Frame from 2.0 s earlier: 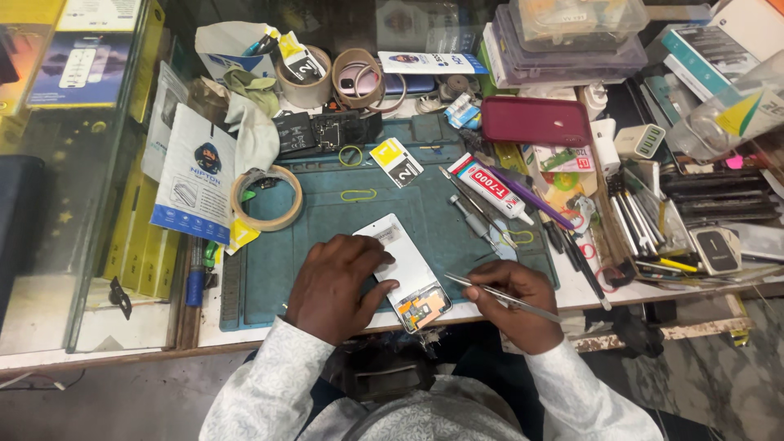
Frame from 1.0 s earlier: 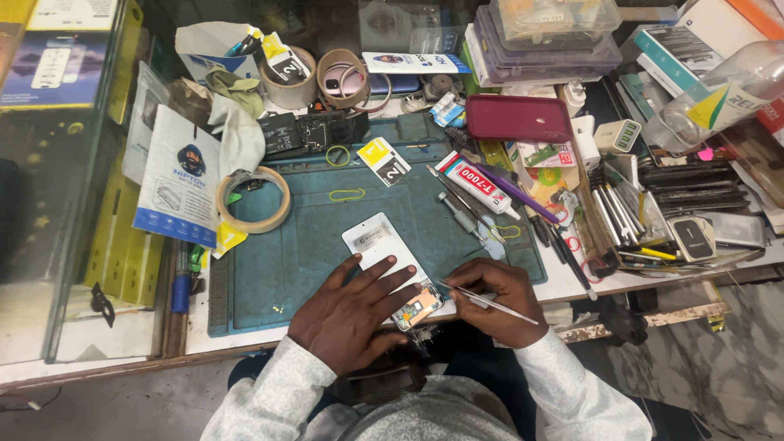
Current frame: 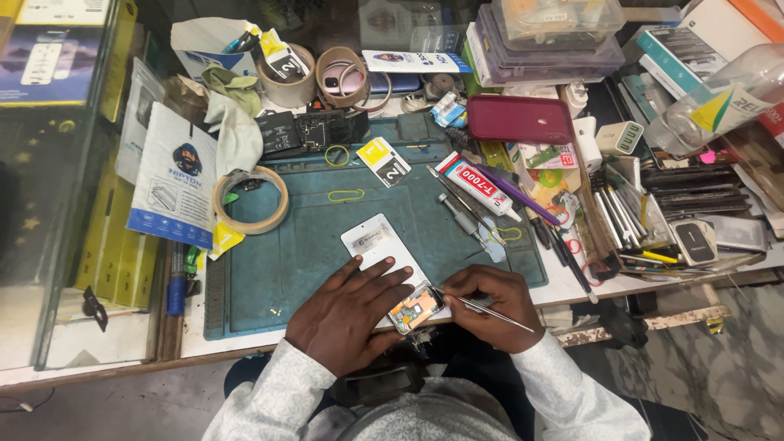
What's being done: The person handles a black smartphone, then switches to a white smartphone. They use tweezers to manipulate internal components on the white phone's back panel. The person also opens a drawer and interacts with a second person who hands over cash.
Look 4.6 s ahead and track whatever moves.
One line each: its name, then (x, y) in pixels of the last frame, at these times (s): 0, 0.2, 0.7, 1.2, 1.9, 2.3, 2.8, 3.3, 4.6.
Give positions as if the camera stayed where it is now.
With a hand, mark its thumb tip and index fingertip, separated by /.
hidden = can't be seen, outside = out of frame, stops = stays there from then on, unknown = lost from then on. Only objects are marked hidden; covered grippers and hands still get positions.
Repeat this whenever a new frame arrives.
metal tweezers: (483, 309) (474, 307) (469, 309) (458, 306) (463, 300) (467, 292) (442, 307) (459, 328) (488, 309)
white smartphone panel with orange flex cable: (391, 272) (390, 273) (389, 274) (376, 278) (378, 274) (380, 272) (378, 274) (380, 280) (387, 280)
left hand: (398, 341)/(407, 287) (398, 342)/(407, 288) (395, 346)/(406, 292) (386, 340)/(391, 293) (385, 339)/(391, 291) (388, 335)/(392, 288) (387, 336)/(391, 290) (382, 337)/(392, 294) (397, 350)/(400, 296)
right hand: (446, 302)/(450, 292) (444, 302)/(447, 292) (443, 306)/(444, 295) (432, 301)/(433, 290) (430, 293)/(431, 282) (437, 299)/(430, 270) (425, 308)/(417, 295) (424, 325)/(421, 305) (456, 318)/(458, 310)

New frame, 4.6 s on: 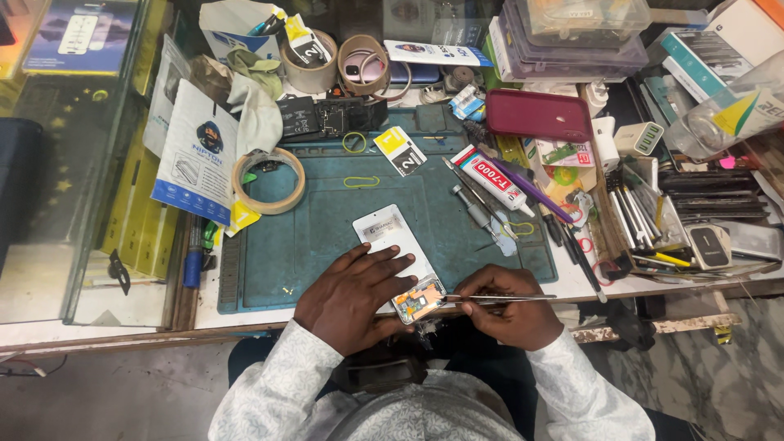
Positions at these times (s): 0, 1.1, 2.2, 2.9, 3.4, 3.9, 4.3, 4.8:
metal tweezers: (499, 298) (501, 297) (492, 262) (492, 279) (477, 265) (488, 260) (482, 253) (475, 249)
left hand: (406, 333)/(412, 280) (411, 337)/(412, 282) stops
right hand: (466, 306)/(468, 297) (470, 302)/(471, 297) (462, 279)/(470, 267) (459, 288)/(466, 280) (461, 270)/(468, 266) (474, 255)/(474, 262) (464, 252)/(469, 257) (456, 253)/(461, 260)

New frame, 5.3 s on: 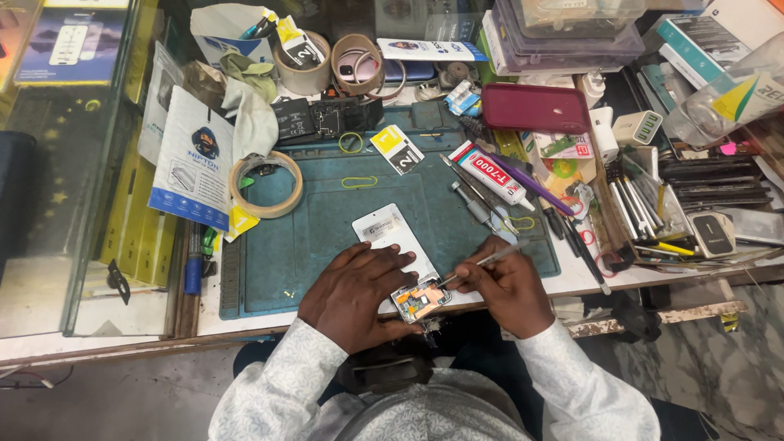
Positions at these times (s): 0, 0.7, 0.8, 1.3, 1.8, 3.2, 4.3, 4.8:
metal tweezers: (479, 263) (470, 245) (466, 245) (473, 260) (447, 290) (432, 301) (425, 297) (445, 302)
right hand: (464, 268)/(467, 271) (450, 250)/(456, 256) (446, 250)/(453, 255) (453, 266)/(459, 269) (436, 293)/(433, 269) (428, 306)/(426, 290) (415, 299)/(422, 292) (430, 311)/(432, 299)

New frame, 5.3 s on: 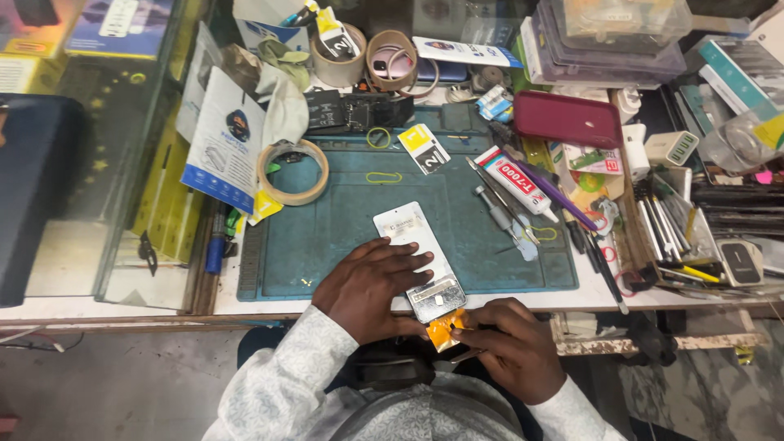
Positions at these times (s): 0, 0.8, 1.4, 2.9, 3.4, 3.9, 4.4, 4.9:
metal tweezers: (472, 349) (480, 353) (522, 353) (487, 337) (470, 335) (485, 331) (488, 325) (468, 333)
right hand: (472, 350)/(459, 332) (474, 348)/(466, 332) (496, 330)/(496, 321) (460, 324)/(464, 309) (449, 324)/(451, 309) (461, 317)/(467, 302) (461, 314)/(468, 302) (444, 323)/(448, 312)

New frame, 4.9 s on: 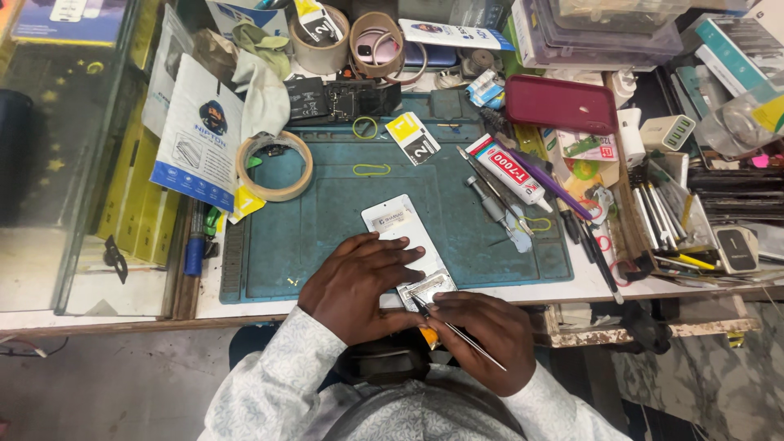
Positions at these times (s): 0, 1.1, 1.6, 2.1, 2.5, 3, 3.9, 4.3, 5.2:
metal tweezers: (459, 333) (480, 351) (486, 355) (486, 303) (487, 319) (492, 313) (469, 321) stops
left hand: (423, 330)/(416, 278) (418, 329)/(417, 278) (419, 327)/(419, 278) (398, 303)/(418, 278) (389, 307)/(417, 275) (416, 306)/(420, 276) stops
right hand: (435, 323)/(438, 312) (460, 339)/(454, 327) (461, 337)/(458, 329) (449, 302)/(468, 284) (449, 305)/(468, 298) (452, 307)/(485, 290) (440, 315)/(450, 296) (439, 316)/(445, 301) (436, 316)/(444, 289)

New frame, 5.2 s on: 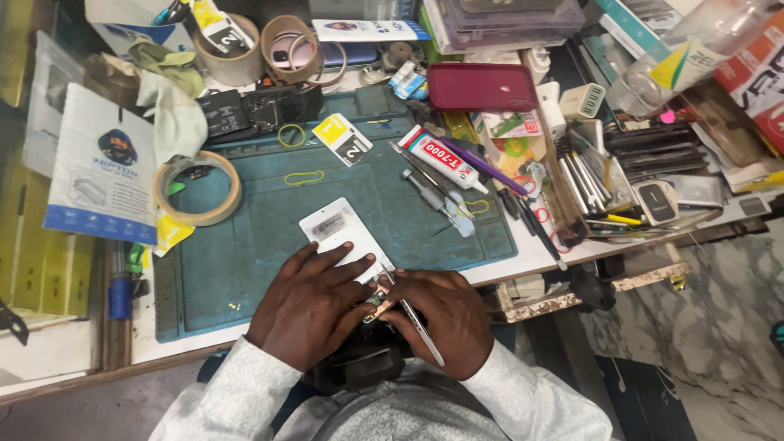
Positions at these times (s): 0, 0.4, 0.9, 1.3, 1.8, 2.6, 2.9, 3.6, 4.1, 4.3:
metal tweezers: (413, 316) (415, 314) (424, 309) (453, 288) (467, 274) (433, 301) stops
left hand: (367, 312)/(368, 288) (367, 317)/(365, 288) (371, 329)/(359, 293) (378, 337)/(378, 279) (377, 328)/(371, 280) stops
right hand: (386, 317)/(389, 289) (385, 318)/(389, 287) (396, 314)/(401, 288) (433, 285)/(427, 257) (437, 274)/(437, 262) (405, 293)/(408, 281) (406, 295)/(413, 287) (403, 295)/(409, 287) stops

